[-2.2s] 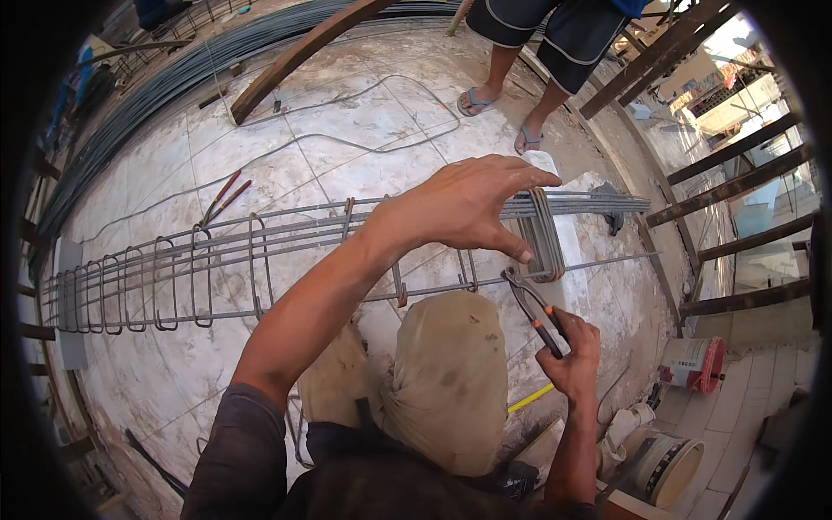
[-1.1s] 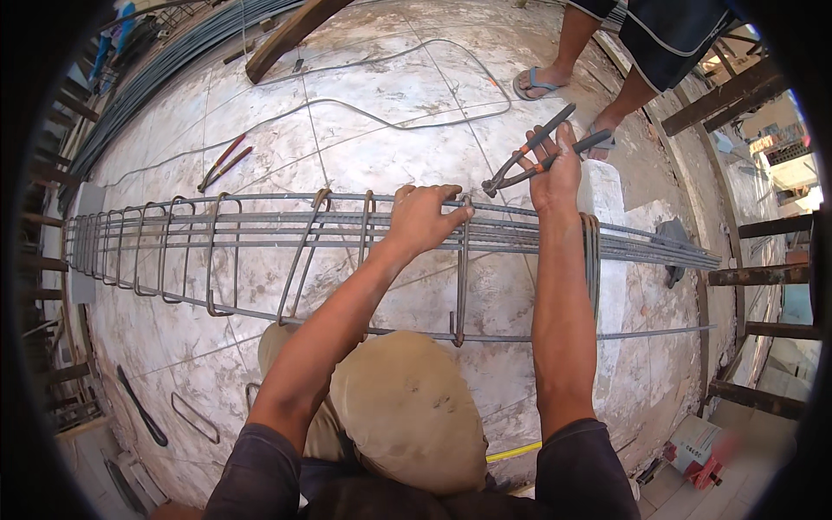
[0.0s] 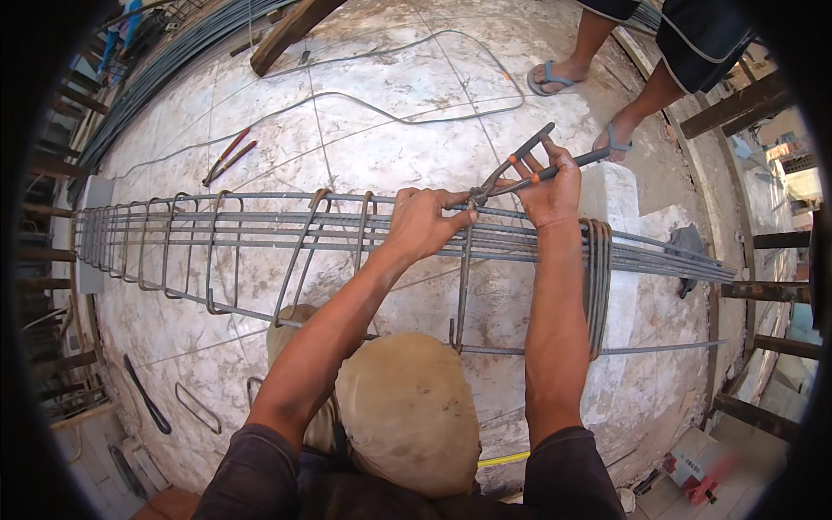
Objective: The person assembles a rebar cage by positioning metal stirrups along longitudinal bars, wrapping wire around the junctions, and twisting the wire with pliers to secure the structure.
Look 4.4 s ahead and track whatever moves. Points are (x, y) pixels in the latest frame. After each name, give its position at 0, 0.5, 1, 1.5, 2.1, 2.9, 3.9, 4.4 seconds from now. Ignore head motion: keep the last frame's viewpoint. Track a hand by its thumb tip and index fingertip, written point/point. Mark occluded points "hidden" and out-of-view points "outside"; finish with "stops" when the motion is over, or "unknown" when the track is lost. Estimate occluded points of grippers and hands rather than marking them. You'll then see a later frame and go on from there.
black pliers with orange bands: (530, 166) (516, 138) (486, 140) (471, 149) (545, 161) (522, 159) (498, 144) (516, 154)
left hand: (474, 219)/(464, 197) (473, 218)/(455, 182) (525, 52)/(511, 61) (483, 67)/(455, 77) (480, 198)/(473, 199) (461, 196)/(467, 174) (535, 99)/(494, 74) (459, 202)/(457, 198)
right hand: (552, 146)/(540, 135) (521, 103)/(511, 111) (462, 99)/(488, 95) (444, 130)/(452, 135) (565, 144)/(559, 141) (539, 137)/(540, 129) (497, 118)/(491, 122) (523, 128)/(516, 131)

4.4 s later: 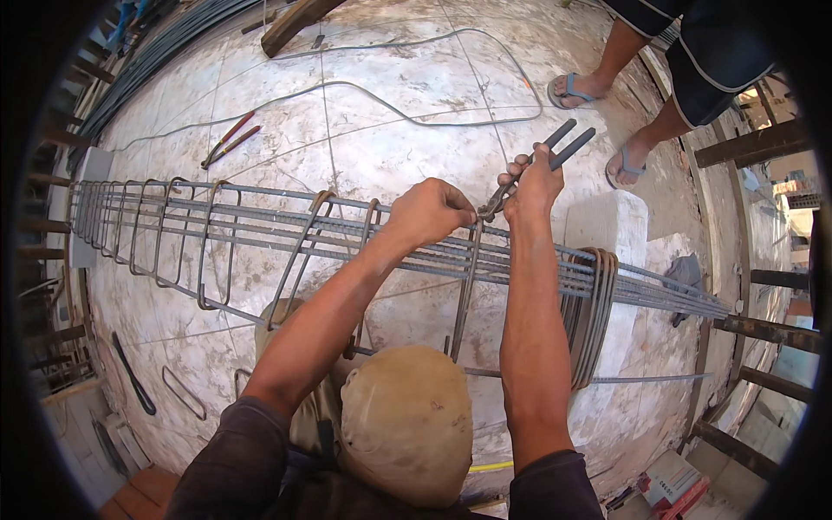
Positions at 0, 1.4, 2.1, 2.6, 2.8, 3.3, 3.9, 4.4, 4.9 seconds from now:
black pliers with orange bands: (530, 173) (498, 157) (492, 153) (501, 154) (496, 151) (520, 150) (489, 140) (484, 168) (499, 147)
left hand: (466, 219)/(464, 213) (534, 80)/(542, 98) (533, 103)/(513, 64) (470, 226)/(480, 228) (465, 231)/(473, 236) (476, 163)/(475, 150) (523, 70)/(512, 80) (508, 114)/(498, 127) (550, 64)/(547, 90)
right hand: (541, 147)/(533, 149) (475, 139)/(488, 139) (473, 140)/(477, 138) (482, 127)/(485, 138) (469, 128)/(478, 139) (498, 135)/(497, 150) (461, 133)/(475, 132) (465, 160)/(471, 164) (475, 143)/(493, 148)

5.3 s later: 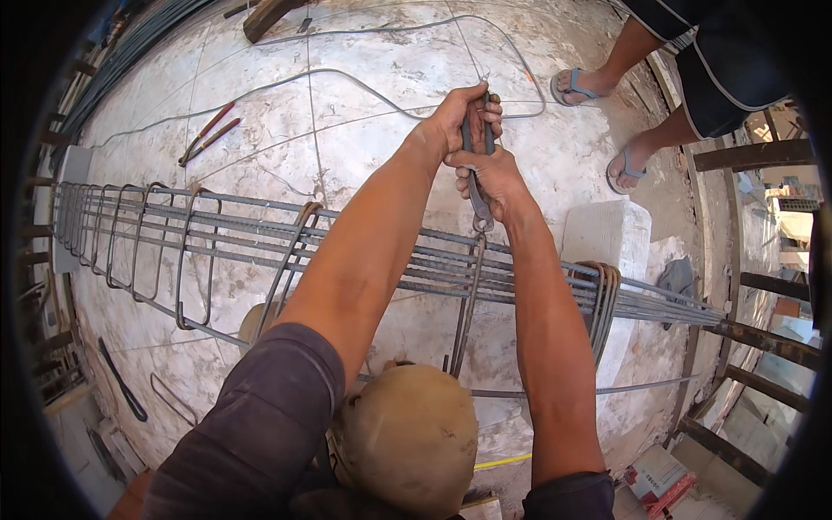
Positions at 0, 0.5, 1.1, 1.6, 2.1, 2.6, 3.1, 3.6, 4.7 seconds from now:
black pliers with orange bands: (478, 162) (509, 154) (498, 156) (488, 171) (506, 153) (490, 167) (513, 165) (503, 159) (493, 168)
left hand: (489, 80)/(495, 99) (573, 106)/(503, 35) (526, 88)/(531, 51) (499, 123)/(493, 116) (569, 67)/(558, 89) (524, 88)/(518, 103) (556, 101)/(526, 58) (549, 99)/(523, 31) (545, 86)/(534, 98)
right hand: (449, 158)/(459, 159) (476, 144)/(491, 144) (471, 146)/(470, 156) (470, 158)/(472, 164) (494, 142)/(502, 147) (469, 143)/(477, 151) (493, 142)/(498, 150) (477, 146)/(482, 147) (486, 144)/(484, 159)

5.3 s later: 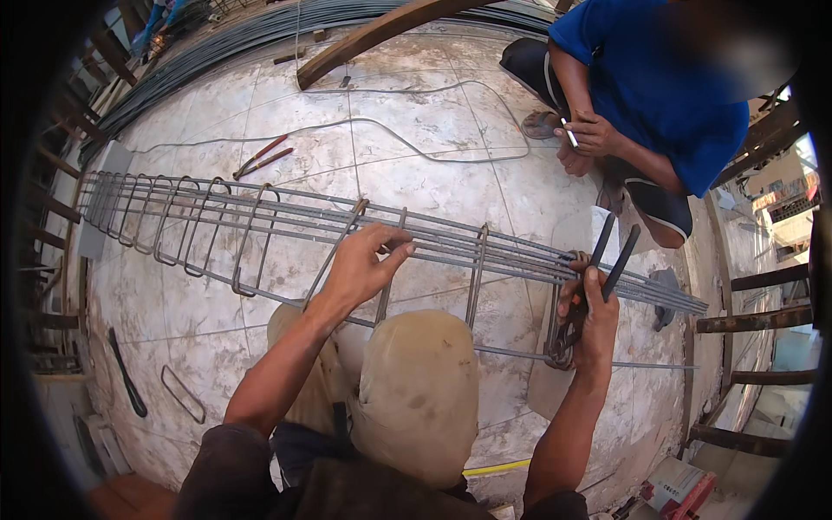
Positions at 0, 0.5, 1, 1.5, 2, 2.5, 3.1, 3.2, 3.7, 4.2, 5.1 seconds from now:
black pliers with orange bands: (591, 286) hidden hidden hidden (475, 402) stops
rusty double steel stirrup: (333, 255) (333, 255) (333, 255) (343, 256) (329, 251) (316, 249) stops
long steel rebar rod: hidden hidden hidden hidden hidden (246, 225) (229, 223) (254, 225) (257, 237) (226, 230) (311, 261)
left hand: (411, 251)/(407, 237) (435, 371)/(447, 369) (448, 375)/(459, 368) (337, 277)/(326, 252) (329, 276)/(332, 270) (341, 272)/(341, 262) (336, 273)/(337, 261) (335, 270)/(333, 256) (331, 266)/(329, 254) (330, 270)/(329, 256) (392, 297)/(397, 278)
right hand: (593, 266)/(572, 269) (484, 408)/(489, 412) (455, 392)/(470, 385) (416, 371)/(432, 358) (481, 411)/(495, 419) (550, 300)/(543, 299) (520, 278)/(527, 264) (525, 272)/(524, 265) (526, 265)/(520, 264) (526, 266)/(518, 267) (548, 303)/(542, 298)

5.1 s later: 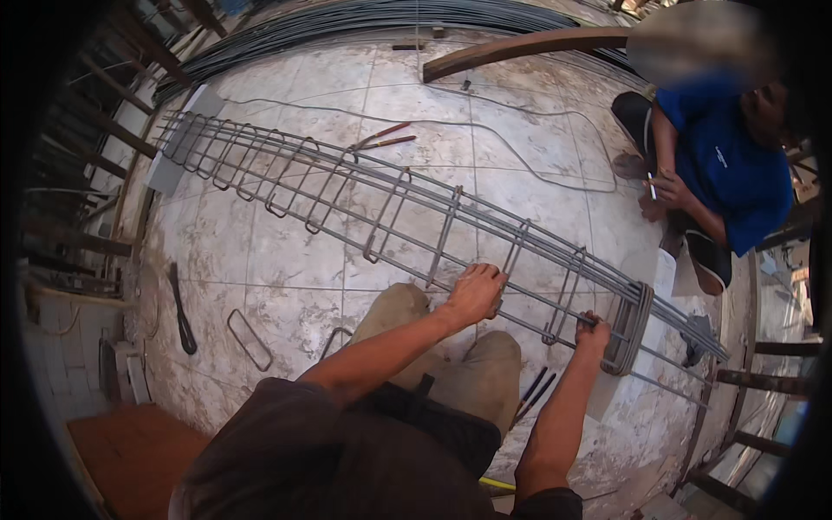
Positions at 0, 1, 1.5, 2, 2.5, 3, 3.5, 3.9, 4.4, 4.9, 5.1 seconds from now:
black pliers with orange bands: (530, 395) (530, 395) (530, 395) (530, 395) (518, 399) (552, 419) (535, 397) (539, 381) (543, 384) stops
long steel rebar rod: (422, 247) (473, 277) (450, 270) (458, 271) (467, 273) stops
left hand: (495, 290)/(501, 276) (477, 290)/(490, 281) (478, 289)/(489, 281) (515, 302)/(526, 292) (534, 347)/(529, 338) (536, 391)/(523, 379) (553, 368)/(543, 342) (522, 365)/(519, 344) (513, 350)/(511, 336) stops
right hand: (597, 320)/(594, 315) (584, 287)/(580, 286) (579, 297)/(576, 294) (577, 314)/(575, 312) (509, 398)/(531, 396) (540, 413)/(558, 409) (512, 432)/(527, 406) (520, 391)/(527, 386) (522, 396)/(531, 388) (524, 396)/(532, 390) (529, 398)/(533, 394)

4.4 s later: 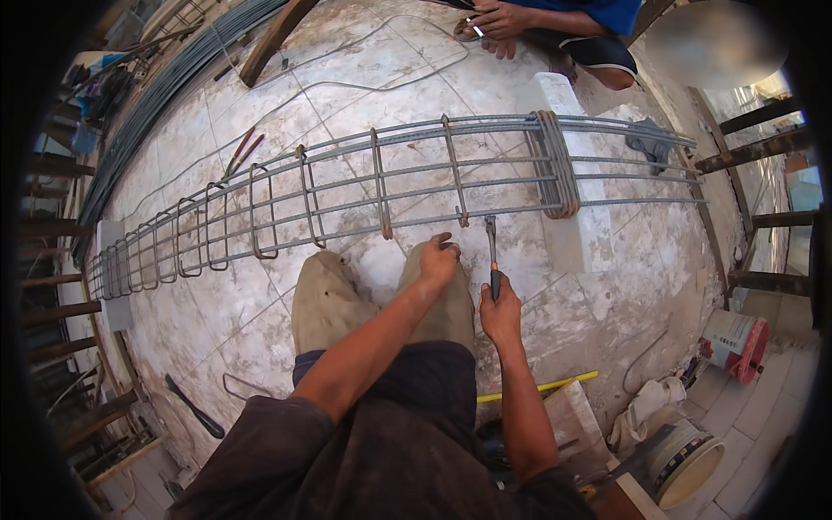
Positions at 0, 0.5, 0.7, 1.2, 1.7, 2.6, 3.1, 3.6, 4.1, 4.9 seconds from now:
black pliers with orange bands: (494, 264) (490, 262) (492, 261) (479, 260) (478, 263) (477, 264) (476, 258) (474, 257) (474, 265) (471, 258)
left hand: (455, 248)/(449, 236) (455, 242)/(448, 230) (455, 242)/(448, 231) (465, 239)/(457, 228) (465, 241)/(457, 231) (474, 241)/(493, 250) (484, 236)/(498, 258) (476, 234)/(490, 262) (483, 236)/(492, 259) (502, 230)/(498, 249)
right hand: (482, 288)/(490, 275) (485, 287)/(493, 276) (489, 286)/(495, 279) (487, 288)/(495, 275) (481, 291)/(489, 278) (497, 279)/(493, 279) (502, 266)/(493, 272) (496, 269)/(489, 275) (486, 284)/(488, 295) (487, 312)/(506, 286)

